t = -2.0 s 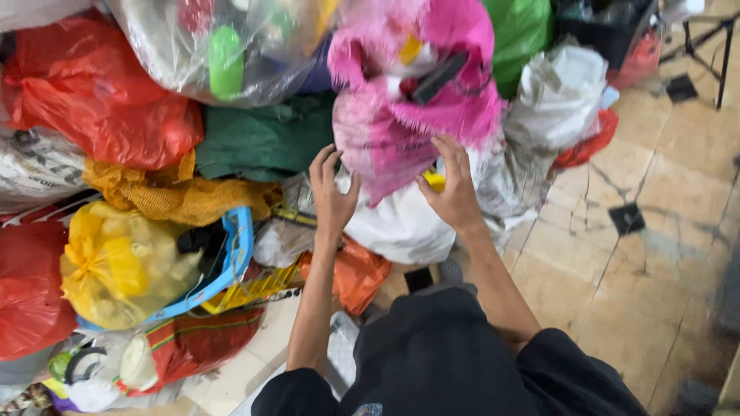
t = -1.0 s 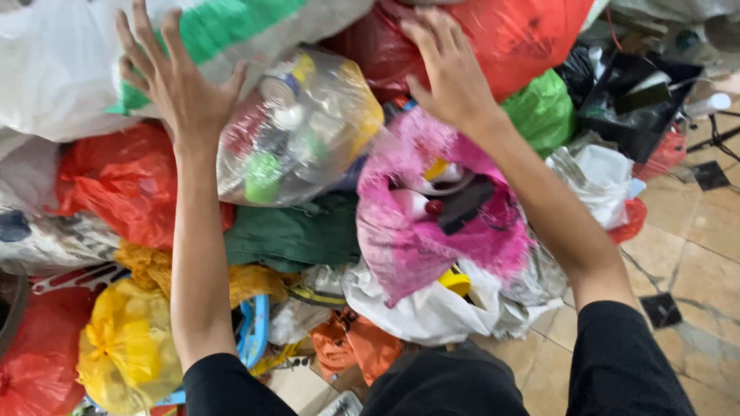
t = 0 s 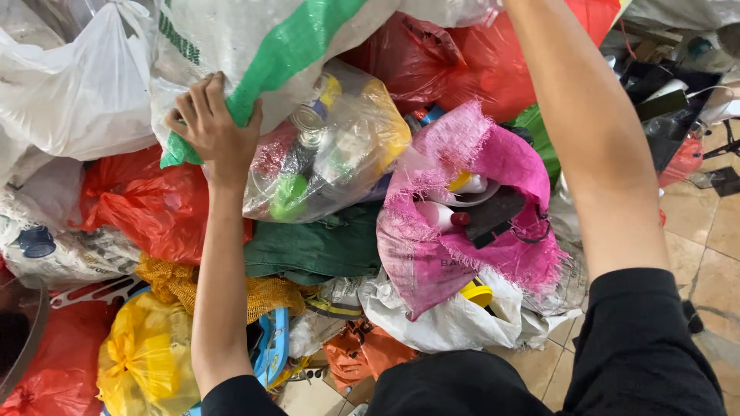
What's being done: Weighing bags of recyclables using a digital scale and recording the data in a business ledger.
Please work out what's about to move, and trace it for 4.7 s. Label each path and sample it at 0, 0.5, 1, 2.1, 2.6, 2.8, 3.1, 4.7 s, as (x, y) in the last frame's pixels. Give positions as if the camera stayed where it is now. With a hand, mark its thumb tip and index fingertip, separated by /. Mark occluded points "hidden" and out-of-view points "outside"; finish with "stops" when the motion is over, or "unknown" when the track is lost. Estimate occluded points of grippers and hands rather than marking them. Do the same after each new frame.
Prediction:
pink woven sack: (462, 214) (462, 214) (462, 214) (508, 243) (494, 237) (495, 233) (509, 254) outside
white sack with green stripe: (272, 52) (273, 65) (229, 121) hidden hidden hidden hidden hidden
left hand: (255, 106)/(219, 83) (258, 106)/(230, 87) (365, 156)/(344, 131) unknown

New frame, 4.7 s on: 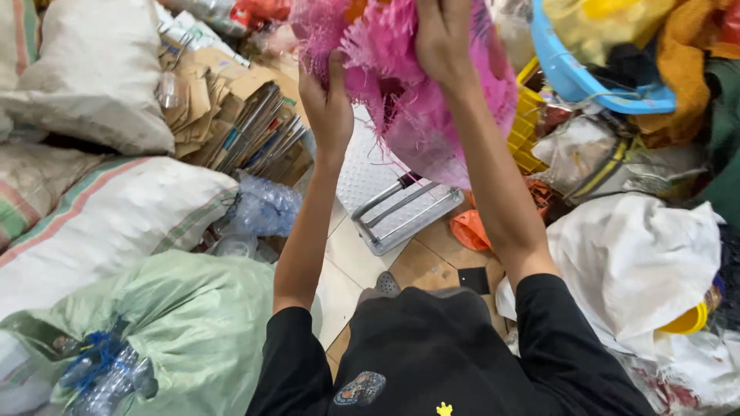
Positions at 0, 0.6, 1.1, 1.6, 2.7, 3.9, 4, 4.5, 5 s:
pink woven sack: (405, 81) (361, 96) (341, 47) (399, 174) (391, 178) (406, 176) (404, 178) (405, 184) (403, 187)
left hand: (340, 58)/(344, 55) (306, 68)/(299, 68) (337, 71)/(327, 70) (385, 203)/(385, 204) (391, 184)/(385, 182) (411, 208)/(400, 203) (408, 212)/(398, 204) (411, 210)/(412, 206) (416, 205)/(418, 201)
right hand: outside (339, 4)/outside (369, 3)/outside (435, 178)/(435, 180) (442, 189)/(442, 185) (405, 193)/(410, 187) (415, 187)/(425, 170) (433, 193)/(434, 197) (410, 200)/(419, 204)

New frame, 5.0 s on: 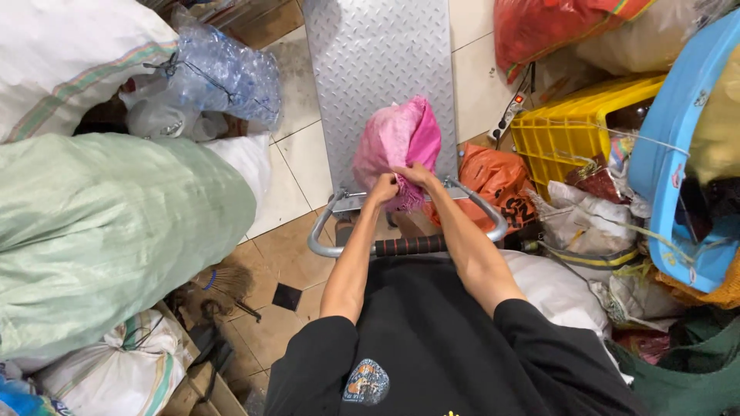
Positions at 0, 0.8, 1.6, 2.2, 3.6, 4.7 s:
pink woven sack: (399, 148) (372, 131) (376, 136) (369, 135) (366, 5) outside
gray metal platform trolley: (382, 81) (382, 81) (382, 81) (366, 86) outside outside
left hand: (401, 179)/(405, 174) (384, 179)/(386, 174) (350, 187)/(345, 170) (348, 215)/(339, 221) (321, 48)/(318, 54) outside
right hand: (400, 162)/(409, 165) (387, 147)/(386, 132) (398, 168)/(390, 151) (436, 236)/(436, 225) (429, 92)/(435, 82) outside

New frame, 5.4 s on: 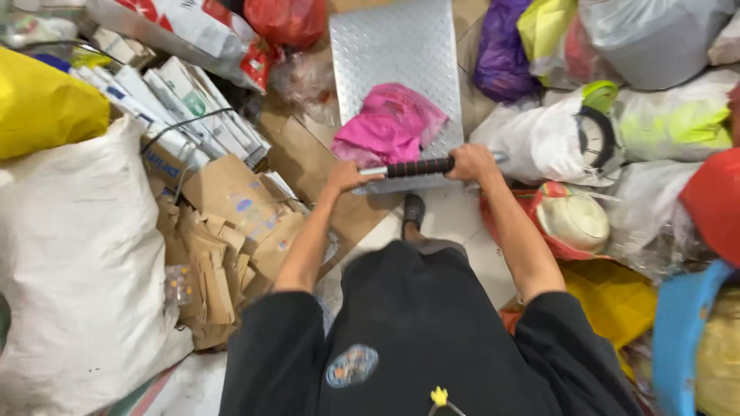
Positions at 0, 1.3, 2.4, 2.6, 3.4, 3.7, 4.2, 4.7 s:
pink woven sack: (390, 125) outside outside outside outside outside outside outside
gray metal platform trolley: (395, 87) outside outside outside outside outside outside outside
left hand: (381, 182)/(362, 178) outside outside outside outside outside outside outside
right hand: (449, 174)/(453, 163) outside outside outside outside outside outside outside

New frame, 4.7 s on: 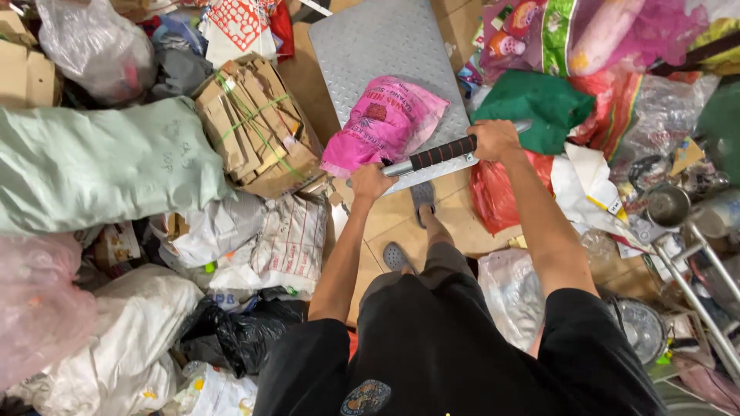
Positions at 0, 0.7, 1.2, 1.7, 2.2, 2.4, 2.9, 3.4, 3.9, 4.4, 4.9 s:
pink woven sack: (384, 125) outside outside outside outside outside outside outside outside outside outside
gray metal platform trolley: (387, 81) outside outside outside outside outside outside outside stops
left hand: (396, 179)/(385, 169) (346, 49)/(333, 43) outside outside outside outside outside outside outside outside outside
right hand: (478, 147)/(468, 135) (424, 11)/(418, 4) outside outside outside outside outside outside outside outside outside

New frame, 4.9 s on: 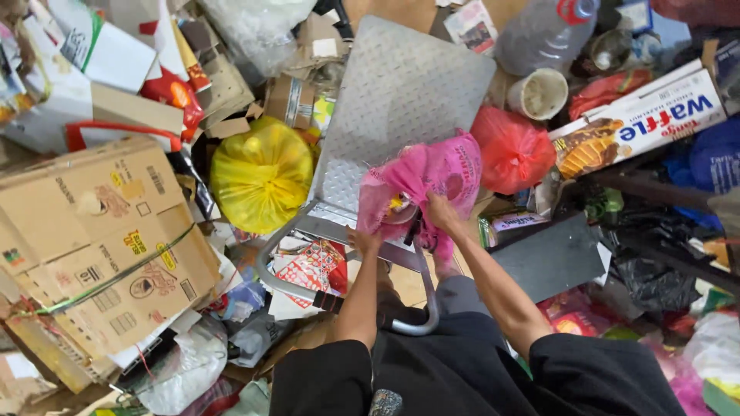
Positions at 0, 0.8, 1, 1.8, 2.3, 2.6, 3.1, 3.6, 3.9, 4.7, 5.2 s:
pink woven sack: (422, 191) (480, 258) (496, 285) (571, 396) outside (678, 391) (635, 343) (669, 345) (657, 343) (686, 341) (658, 317)
left hand: (383, 227)/(343, 224) (414, 248)/(410, 242) (427, 270)/(428, 265) (561, 364)/(578, 347) (641, 404)/(660, 393) (637, 373)/(647, 366) (602, 339)/(610, 334) (649, 347)/(653, 343) (667, 345)/(671, 338) (736, 355)/(723, 308) (692, 337)/(726, 312)
right hand: (425, 201)/(427, 196) (516, 282)/(514, 271) (544, 327)/(545, 313) (612, 409)/(608, 398) outside (726, 396)/(726, 385) (665, 341)/(665, 333) (705, 346)/(704, 341) (693, 346)/(701, 337) (702, 366)/(736, 383) (665, 315)/(685, 313)

